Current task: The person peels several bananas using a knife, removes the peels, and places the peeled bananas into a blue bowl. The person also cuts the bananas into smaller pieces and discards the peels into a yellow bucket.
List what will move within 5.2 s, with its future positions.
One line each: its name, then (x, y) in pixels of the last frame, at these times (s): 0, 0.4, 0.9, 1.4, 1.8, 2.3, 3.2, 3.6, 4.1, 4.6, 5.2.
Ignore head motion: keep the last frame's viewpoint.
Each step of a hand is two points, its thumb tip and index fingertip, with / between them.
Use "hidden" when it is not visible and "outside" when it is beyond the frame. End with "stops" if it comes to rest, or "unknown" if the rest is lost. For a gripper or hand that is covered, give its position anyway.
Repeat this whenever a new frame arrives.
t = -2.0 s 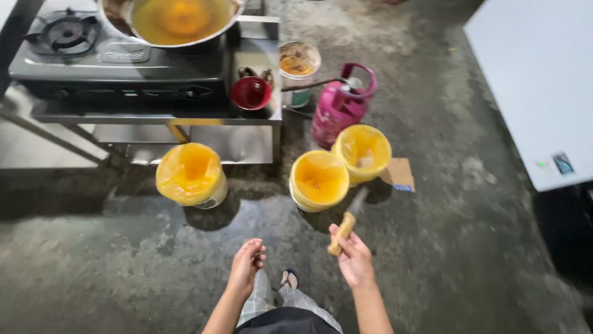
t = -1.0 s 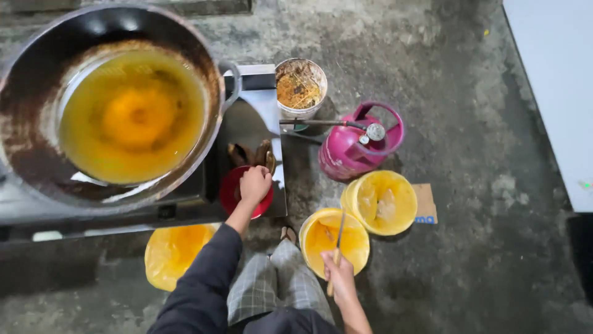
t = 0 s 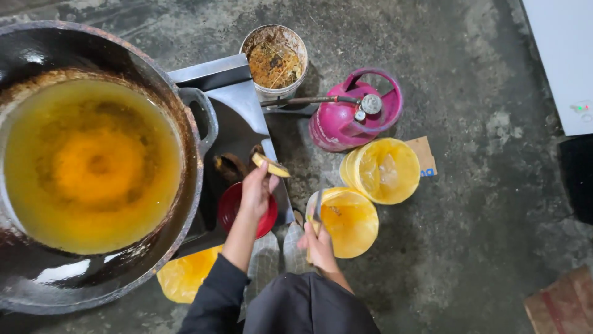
wooden-handled knife: (316, 223) (298, 228) (310, 220) (325, 220) (343, 249) (417, 222) (434, 197) (375, 231) (381, 232) (449, 207) (441, 187)
small ripe banana: (271, 166) (277, 198) (289, 204) (313, 211) (327, 216) (346, 253) (366, 205) (377, 203) (370, 207) (372, 227) (363, 206)
left hand: (267, 161)/(271, 162) (269, 197)/(276, 201) (286, 206)/(290, 198) (300, 211)/(311, 203) (325, 215)/(330, 209) (335, 262)/(351, 241) (359, 199)/(365, 193) (370, 203)/(371, 189) (367, 205)/(366, 193) (364, 229)/(372, 211) (364, 207)/(367, 197)
right hand: (308, 223)/(303, 232) (304, 219)/(302, 200) (316, 221)/(318, 204) (330, 228)/(335, 212) (346, 239)/(346, 224) (425, 221)/(422, 211) (436, 196)/(436, 186) (379, 242)/(381, 216) (381, 240)/(379, 221) (452, 216)/(450, 202) (443, 184)/(447, 178)

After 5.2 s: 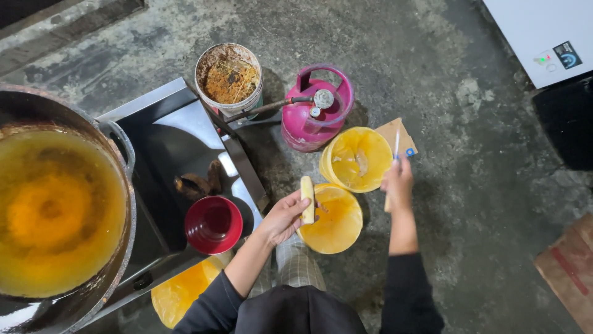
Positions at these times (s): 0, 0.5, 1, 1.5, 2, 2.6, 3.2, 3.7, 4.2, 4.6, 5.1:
wooden-handled knife: (395, 165) (317, 224) (332, 216) (396, 175) (400, 155) (364, 200) (366, 202) (395, 197) (332, 231) (331, 231) (342, 220)
small ripe banana: (308, 199) (306, 191) (306, 198) (314, 228) (311, 206) (325, 206) (319, 206) (316, 203) (321, 203) (322, 203) (322, 208)
left hand: (310, 200)/(315, 189) (306, 194)/(307, 187) (306, 200)/(311, 193) (316, 234)/(323, 213) (314, 203)/(318, 192) (321, 211)/(322, 188) (322, 214)/(323, 192) (321, 199)/(321, 192) (323, 189)/(327, 188) (321, 191)/(324, 183) (324, 201)/(320, 186)
right hand: (395, 162)/(400, 155) (319, 231)/(318, 206) (333, 222)/(329, 203) (395, 181)/(397, 169) (400, 161)/(406, 152) (342, 206)/(342, 204) (344, 204)/(344, 203) (389, 210)/(406, 185) (333, 239)/(337, 214) (333, 241)/(334, 214) (346, 234)/(341, 212)

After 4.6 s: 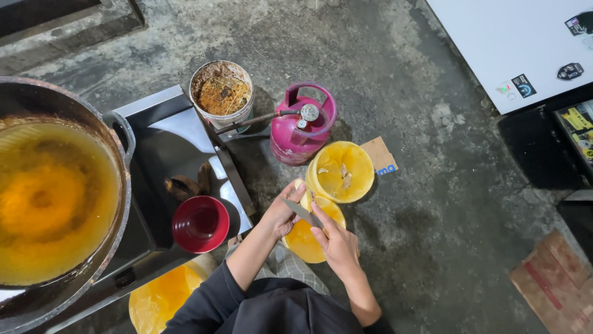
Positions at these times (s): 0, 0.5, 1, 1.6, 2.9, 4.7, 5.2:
wooden-handled knife: (311, 220) (321, 209) (370, 188) (380, 169) outside hidden outside
small ripe banana: (304, 196) (304, 202) (304, 212) (280, 241) outside outside outside
left hand: (303, 183)/(307, 179) (306, 193)/(303, 183) (310, 204)/(305, 187) (284, 232)/(279, 217) outside outside outside
right hand: (313, 229)/(314, 205) (325, 221)/(321, 201) (371, 196)/(370, 182) (377, 164)/(386, 159) outside unknown

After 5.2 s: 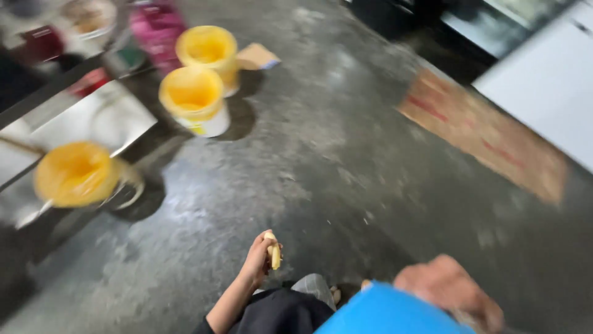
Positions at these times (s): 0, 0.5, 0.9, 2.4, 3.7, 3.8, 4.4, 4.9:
wooden-handled knife: (468, 322) (290, 104) (228, 52) outside outside outside outside outside
small ripe banana: (273, 250) (195, 219) (146, 128) (42, 11) outside outside outside outside
blue plastic bowl: (394, 314) (205, 134) (174, 48) outside outside stops
left hand: (273, 244)/(273, 232) (189, 211)/(187, 207) (138, 120)/(137, 121) (31, 4)/(43, 7) outside outside outside outside
right hand: (416, 297)/(428, 306) (259, 126)/(269, 113) (211, 57)/(221, 60) outside outside outside outside outside

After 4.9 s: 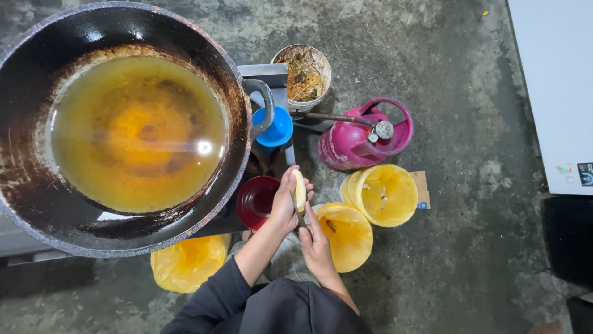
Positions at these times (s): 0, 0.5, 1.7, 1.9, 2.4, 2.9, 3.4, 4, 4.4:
wooden-handled knife: (301, 220) (308, 231) (312, 240) (312, 240) (337, 234) (337, 251) (333, 246) (328, 240) (325, 231)
small ripe banana: (299, 190) (307, 202) (309, 218) (309, 219) (324, 223) (324, 214) (325, 215) (322, 214) (312, 203)
left hand: (293, 174)/(298, 167) (302, 185)/(309, 179) (306, 202)/(313, 196) (306, 201)/(316, 197) (336, 227)/(335, 202) (325, 200)/(339, 193) (313, 193)/(341, 196) (329, 204)/(337, 196) (304, 184)/(325, 184)
right hand: (302, 229)/(307, 204) (309, 231)/(316, 207) (315, 229)/(319, 206) (315, 228)/(318, 205) (341, 230)/(346, 210) (340, 245)/(342, 222) (333, 240)/(338, 216) (326, 233)/(340, 205) (322, 224)/(328, 199)

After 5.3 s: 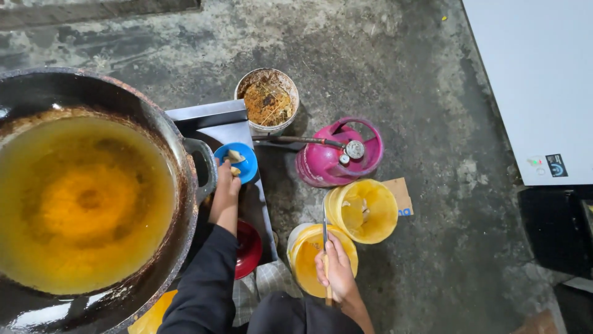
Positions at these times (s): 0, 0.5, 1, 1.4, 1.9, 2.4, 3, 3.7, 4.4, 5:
wooden-handled knife: (325, 249) (325, 245) (325, 249) (330, 258) (326, 268) (315, 300) (354, 324) (425, 261) (448, 266) (456, 254)
dark-skinned ripe banana: hidden hidden (233, 187) (241, 190) (316, 224) (309, 268) (307, 288) (408, 268) (434, 270) (410, 256)
left hand: (225, 159)/(215, 155) (218, 149)/(205, 142) (237, 183)/(235, 183) (243, 195)/(242, 193) (315, 229)/(317, 215) (310, 273)/(310, 255) (307, 294)/(302, 270) (398, 274)/(393, 256) (429, 273)/(427, 259) (408, 260)/(395, 246)
right hand: (329, 243)/(322, 230) (328, 243)/(318, 232) (328, 245)/(317, 235) (333, 254)/(322, 244) (327, 256)/(332, 231) (313, 289)/(318, 262) (363, 317)/(363, 295) (436, 248)/(429, 239) (431, 258)/(431, 267) (444, 245)/(444, 247)

